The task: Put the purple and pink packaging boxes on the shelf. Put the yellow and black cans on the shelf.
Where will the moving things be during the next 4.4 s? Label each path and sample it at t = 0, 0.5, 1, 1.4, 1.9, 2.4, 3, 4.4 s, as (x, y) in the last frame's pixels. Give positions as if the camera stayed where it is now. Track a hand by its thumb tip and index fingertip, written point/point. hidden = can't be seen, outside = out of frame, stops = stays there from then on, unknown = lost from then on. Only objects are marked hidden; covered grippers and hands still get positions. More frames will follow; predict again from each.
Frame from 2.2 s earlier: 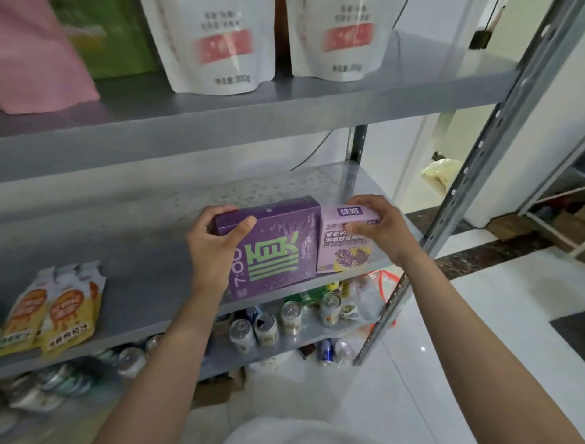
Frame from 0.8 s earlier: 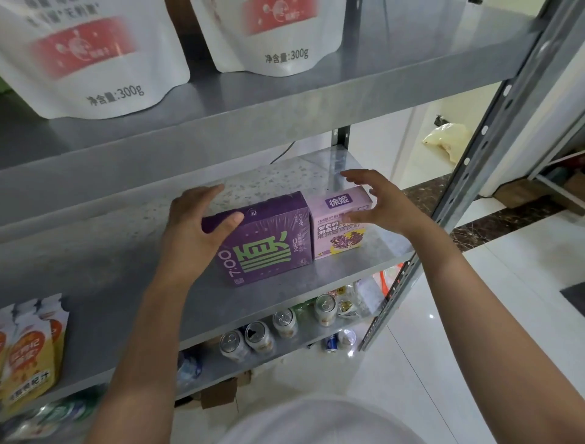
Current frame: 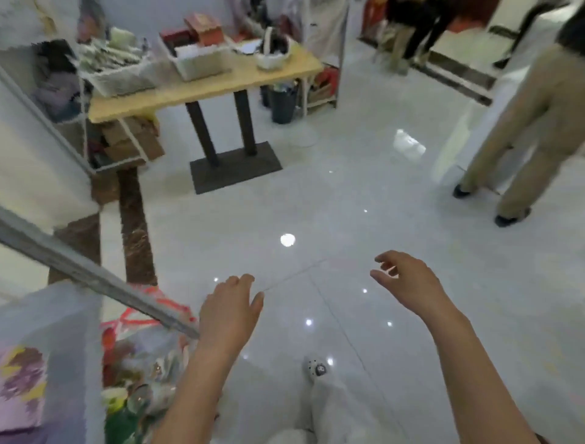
left hand: (262, 284)/(255, 269) outside outside unknown
right hand: (370, 270)/(373, 260) outside unknown

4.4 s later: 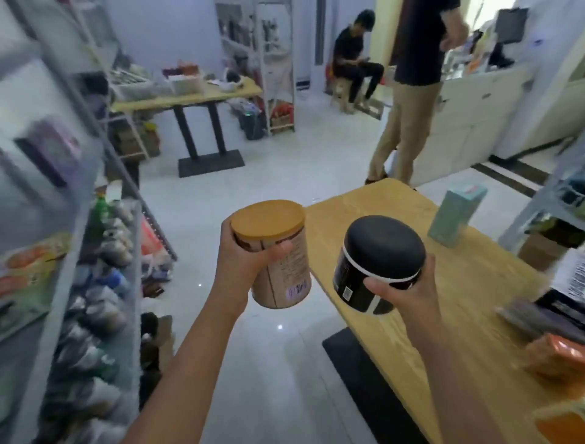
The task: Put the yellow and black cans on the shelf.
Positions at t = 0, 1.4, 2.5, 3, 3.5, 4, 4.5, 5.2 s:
black can: (378, 264) outside outside hidden hidden hidden outside hidden
right hand: (367, 289)/(399, 241) outside outside outside outside outside outside outside

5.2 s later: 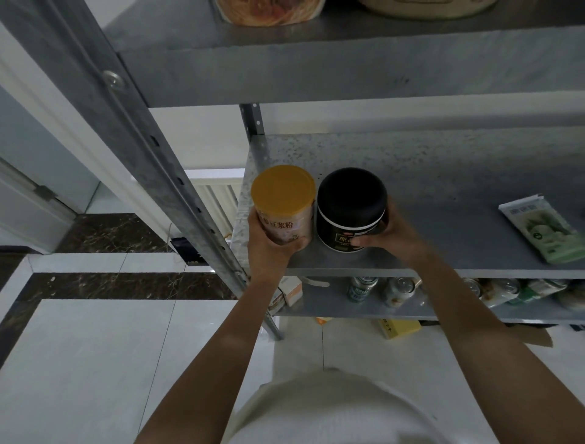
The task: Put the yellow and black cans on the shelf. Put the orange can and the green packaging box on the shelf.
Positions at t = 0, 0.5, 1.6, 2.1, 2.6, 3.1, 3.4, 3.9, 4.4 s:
left hand: (306, 240)/(260, 203) (441, 311)/(438, 284) unknown
right hand: (346, 249)/(363, 194) (523, 331)/(526, 317) unknown

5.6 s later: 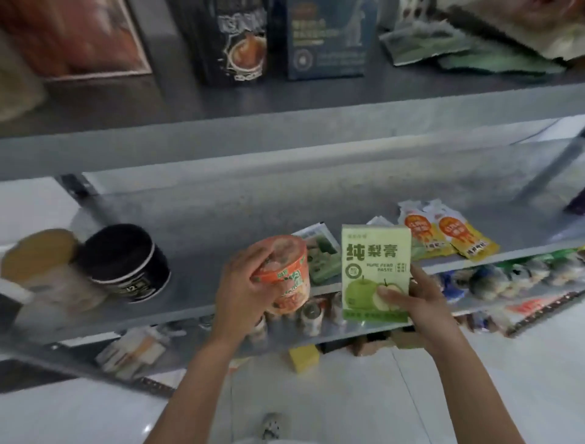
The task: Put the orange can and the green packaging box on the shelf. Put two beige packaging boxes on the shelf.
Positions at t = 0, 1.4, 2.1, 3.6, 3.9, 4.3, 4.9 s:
orange noodle cup: (282, 274) (189, 249) hidden hidden hidden hidden hidden
green box with pear picture: (376, 273) (250, 248) (260, 267) hidden hidden hidden hidden
left hand: (288, 285)/(277, 246) (207, 274)/(193, 238) (435, 431)/(445, 404) unknown
right hand: (377, 294)/(385, 261) (266, 266)/(274, 239) outside unknown

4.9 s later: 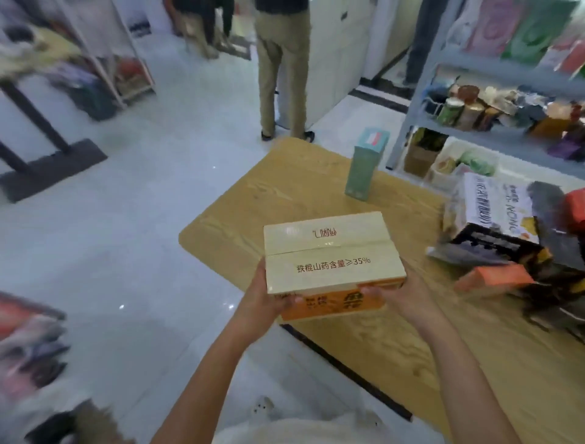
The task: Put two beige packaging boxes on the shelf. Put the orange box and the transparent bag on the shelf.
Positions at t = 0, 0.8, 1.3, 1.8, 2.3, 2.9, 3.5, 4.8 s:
beige and orange carton: (334, 264) outside outside outside outside outside outside hidden
left hand: (307, 301)/(284, 254) outside outside outside outside outside outside (168, 238)/(180, 218)
right hand: (361, 291)/(374, 256) outside outside outside outside outside outside (229, 287)/(256, 273)

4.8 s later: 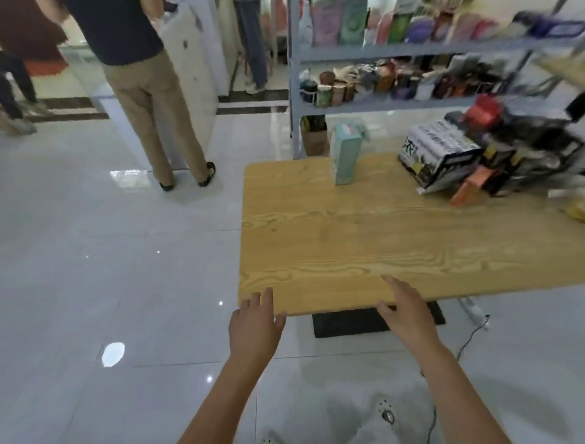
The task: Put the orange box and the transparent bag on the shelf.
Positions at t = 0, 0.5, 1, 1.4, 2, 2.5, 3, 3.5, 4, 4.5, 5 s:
small orange box: (471, 186) (471, 186) (471, 186) (471, 186) (478, 187) (509, 206) (521, 221) (469, 253) outside outside hidden
transparent bag of yellow grain: (575, 209) (575, 209) (575, 209) (575, 209) (579, 216) (564, 217) (543, 223) (477, 227) (389, 334) outside outside
left hand: (285, 304)/(271, 281) (489, 293)/(468, 270) (532, 256)/(512, 239) (503, 201)/(486, 179) (487, 196)/(475, 183) (521, 207)/(506, 201) (528, 216)/(518, 218) (487, 256)/(473, 262) outside outside unknown
right hand: (377, 299)/(383, 273) (580, 307)/(581, 287) outside outside outside outside (573, 221)/(564, 206) (519, 230)/(495, 215) (466, 354)/(398, 317) outside outside

